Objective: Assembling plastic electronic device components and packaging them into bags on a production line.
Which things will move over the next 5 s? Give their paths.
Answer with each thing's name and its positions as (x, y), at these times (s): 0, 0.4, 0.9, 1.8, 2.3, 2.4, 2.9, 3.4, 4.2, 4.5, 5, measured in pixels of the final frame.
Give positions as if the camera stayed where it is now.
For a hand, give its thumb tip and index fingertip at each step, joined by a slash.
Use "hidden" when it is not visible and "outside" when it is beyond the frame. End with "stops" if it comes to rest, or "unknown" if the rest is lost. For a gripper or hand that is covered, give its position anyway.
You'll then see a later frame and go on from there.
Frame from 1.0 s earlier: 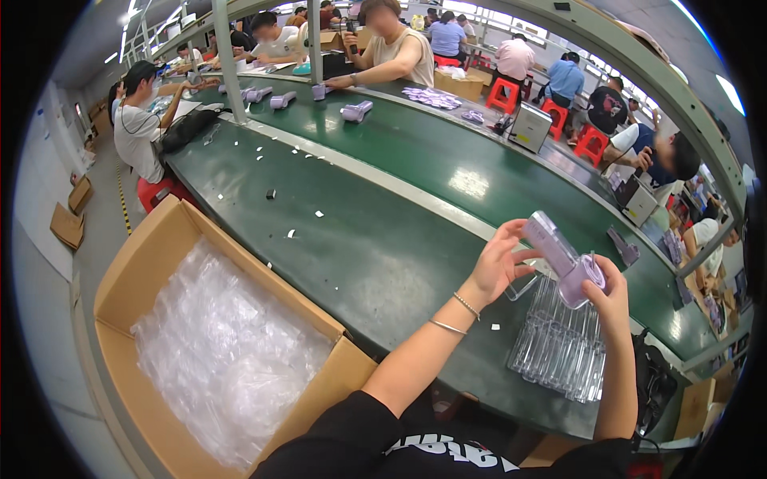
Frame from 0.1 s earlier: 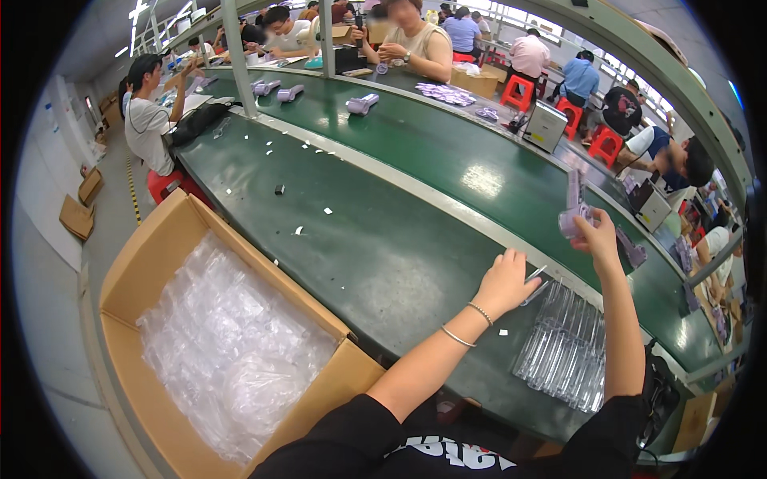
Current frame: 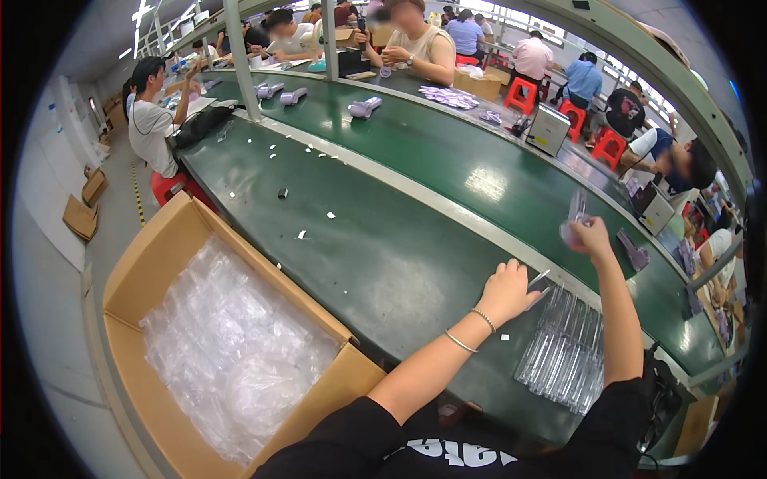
purple handheld device: (576, 223) (525, 169) stops
purple handheld device: (634, 253) (634, 253) (634, 253) (622, 237) (614, 204) (614, 203) (587, 223) (483, 171) (277, 208) (392, 218) (482, 226)
clear plastic cover: (537, 289) (531, 290) (512, 237) (531, 267) (521, 237) (527, 240) (564, 290) (565, 273) (569, 276) (562, 287) (557, 286)
left hand: (533, 292)/(518, 274) (532, 304)/(519, 290) (519, 256)/(501, 233) (522, 262)/(523, 247) (507, 231)/(517, 221) (511, 237)/(515, 228) (553, 306)/(557, 259) (558, 296)/(553, 271) (565, 293)/(559, 268) (569, 297)/(563, 273) (567, 295)/(558, 278)
right hand: (567, 222)/(578, 220) (563, 214)/(580, 200) (627, 262)/(639, 254) (617, 250)/(642, 242) (623, 219)/(632, 203) (622, 227)/(631, 206) (641, 267)/(650, 224) (644, 248)/(654, 202) (631, 262)/(633, 210) (589, 253)/(582, 248) (581, 240)/(574, 250)

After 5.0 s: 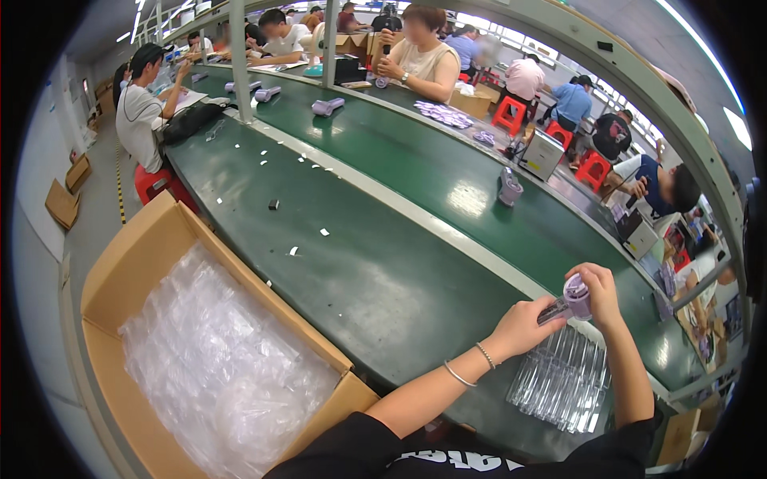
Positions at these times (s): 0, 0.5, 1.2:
purple handheld device: (568, 303) (552, 295) (557, 304)
clear plastic cover: (552, 313) (539, 305) (543, 283)
left hand: (563, 322)/(553, 305) (550, 310)/(537, 303) (520, 271)/(523, 263)
right hand: (579, 271)/(570, 279) (558, 268)/(551, 274) (579, 325)/(575, 295)

